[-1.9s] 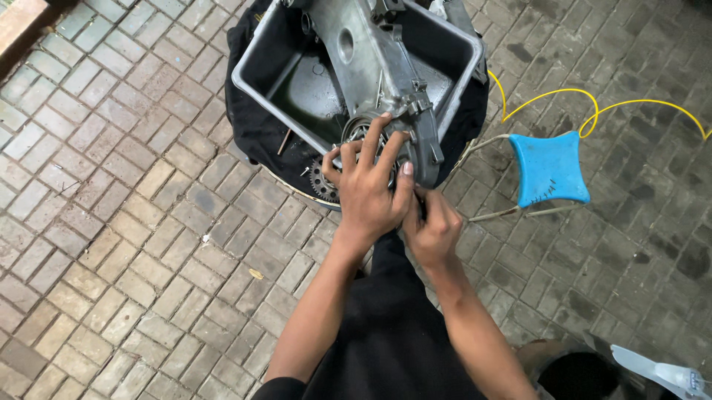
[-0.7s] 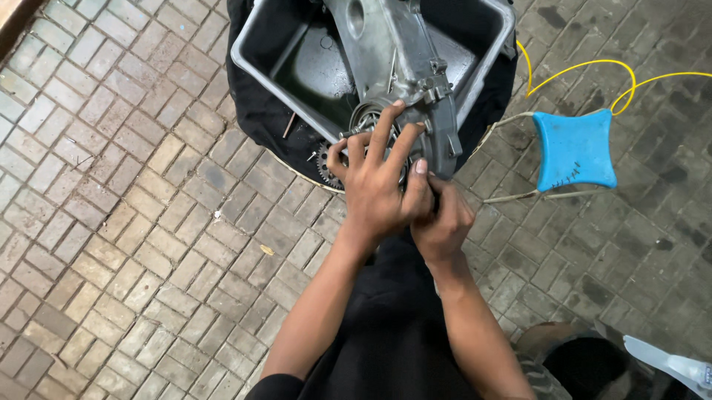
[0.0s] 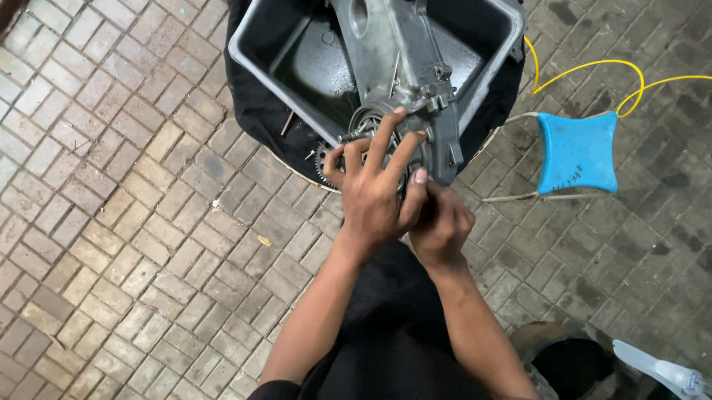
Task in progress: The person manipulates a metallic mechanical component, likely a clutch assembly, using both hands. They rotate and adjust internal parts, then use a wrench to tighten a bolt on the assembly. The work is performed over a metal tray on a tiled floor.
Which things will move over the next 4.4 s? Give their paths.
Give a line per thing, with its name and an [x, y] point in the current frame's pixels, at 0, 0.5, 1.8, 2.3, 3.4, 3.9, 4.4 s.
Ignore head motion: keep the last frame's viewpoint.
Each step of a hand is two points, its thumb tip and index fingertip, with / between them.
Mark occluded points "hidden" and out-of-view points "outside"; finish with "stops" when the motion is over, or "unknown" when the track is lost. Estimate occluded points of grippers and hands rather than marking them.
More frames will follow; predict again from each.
gray metal engine crankcase: [379, 29] [385, 35] [396, 29] [409, 21] outside outside [396, 11]
small dark piece of sandpaper: hidden hidden [488, 160] [465, 172] [460, 171] hidden hidden
left hand: [422, 170]/[423, 134] [421, 173]/[421, 137] [424, 171]/[423, 137] [426, 172]/[427, 137] [431, 164]/[429, 129] [429, 167]/[400, 137] [420, 170]/[394, 151]
right hand: [427, 177]/[420, 171] [425, 184]/[425, 194] [488, 160]/[488, 157] [461, 169]/[464, 168] [457, 168]/[458, 173] [454, 122]/[442, 129] [452, 172]/[425, 177]

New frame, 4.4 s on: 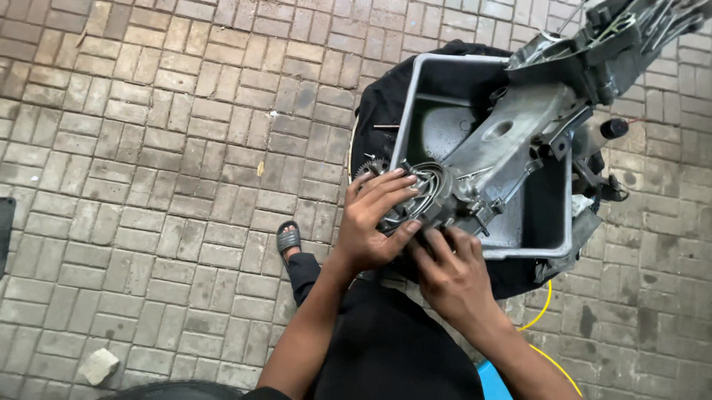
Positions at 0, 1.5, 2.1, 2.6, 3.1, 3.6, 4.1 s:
gray metal engine crankcase: [516, 136] [512, 131] [518, 136] [516, 136] [501, 143] [492, 141] [488, 136]
left hand: [416, 220]/[418, 193] [452, 280]/[402, 238] [407, 273]/[408, 263] [425, 259]/[408, 240] [473, 268]/[433, 231] [441, 281]/[411, 243] [449, 273]/[419, 237]
right hand: [424, 255]/[409, 235] [496, 189]/[467, 185] [492, 192]/[470, 193] [490, 191]/[470, 194] stops

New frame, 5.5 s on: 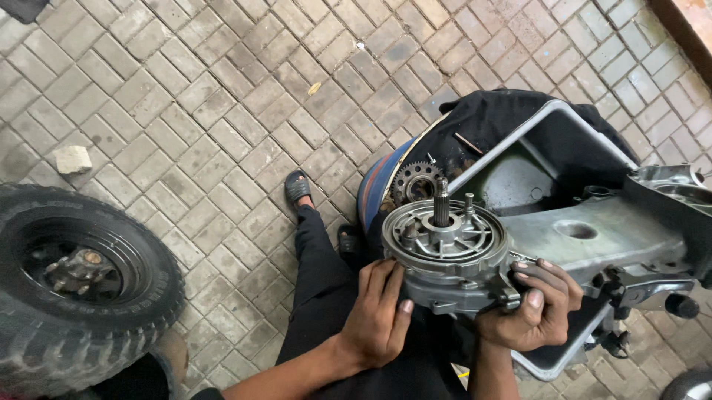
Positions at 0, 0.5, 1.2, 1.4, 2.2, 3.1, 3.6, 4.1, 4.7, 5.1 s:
left hand: [410, 304]/[406, 268] [401, 285]/[407, 288] [421, 305]/[411, 273] [430, 328]/[418, 274] [434, 311]/[410, 274] [424, 310]/[423, 275] [441, 320]/[419, 269] [452, 332]/[442, 274] [431, 300]/[429, 274] [435, 300]/[434, 277]

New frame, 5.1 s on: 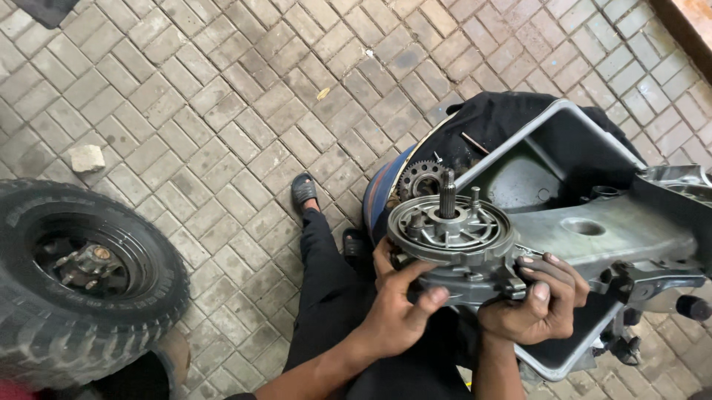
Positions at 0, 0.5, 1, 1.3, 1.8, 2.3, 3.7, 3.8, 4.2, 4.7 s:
left hand: [442, 289]/[441, 269] [455, 306]/[454, 261] [404, 275]/[420, 259] [395, 267]/[416, 259] [405, 273]/[424, 263] [440, 306]/[421, 256] [490, 353]/[460, 270] [499, 349]/[466, 268] [484, 353]/[451, 266] [491, 355]/[466, 270]

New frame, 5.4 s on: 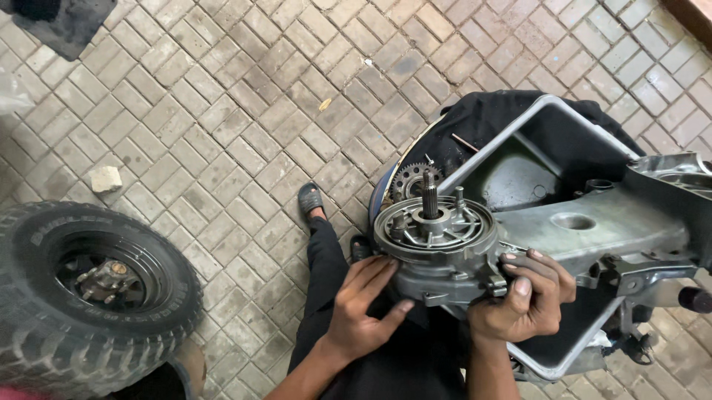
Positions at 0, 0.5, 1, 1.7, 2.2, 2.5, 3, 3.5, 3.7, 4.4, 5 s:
gray metal engine crankcase: [584, 233] [575, 235] [575, 237] [579, 241] [577, 236] [561, 241] [560, 243] [578, 242] [592, 248] [640, 261] [631, 255]
small dark piece of sandpaper: hidden hidden [391, 266] [389, 268] [382, 264] [378, 262] [385, 267] [395, 343] [411, 350] [491, 302] [532, 263]
left hand: [410, 301]/[395, 264] [390, 273]/[400, 265] [389, 275]/[384, 281] [391, 273]/[394, 263] [391, 272]/[395, 275] [374, 265]/[377, 270] [389, 273]/[384, 281] [389, 338]/[389, 341] [401, 347]/[405, 348] [475, 302]/[477, 288] [483, 261]/[478, 231]
right hand: [525, 280]/[506, 269] [523, 280]/[508, 269] [522, 281]/[507, 267] [524, 283]/[506, 270] [524, 277]/[504, 268] [526, 281]/[503, 272] [524, 280]/[503, 271] [522, 280]/[503, 270] [519, 279]/[500, 272] [482, 304]/[500, 300] [543, 299]/[536, 275]

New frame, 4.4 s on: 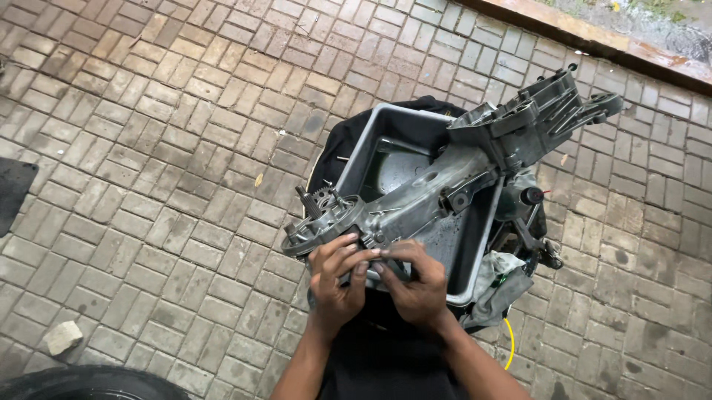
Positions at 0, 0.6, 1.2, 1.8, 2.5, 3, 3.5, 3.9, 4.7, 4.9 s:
gray metal engine crankcase: [448, 184] [453, 185] [449, 181] [452, 181] [457, 183] [461, 184] [467, 189] [482, 188] [461, 188] [455, 188]
small dark piece of sandpaper: [376, 259] [406, 221] [409, 227] [416, 246] [446, 217] [444, 220] hidden hidden [404, 248] [402, 248]
left hand: [363, 263]/[354, 250] [357, 232]/[348, 213] [356, 230]/[351, 221] [356, 231]/[351, 222] stops
right hand: [377, 265]/[385, 256] [427, 244]/[411, 228] [425, 257]/[412, 232] [431, 276]/[418, 245] [446, 251]/[442, 216] [449, 251]/[443, 212] [429, 255]/[438, 219] [429, 270]/[426, 227] [405, 270]/[399, 250] [414, 266]/[398, 247]

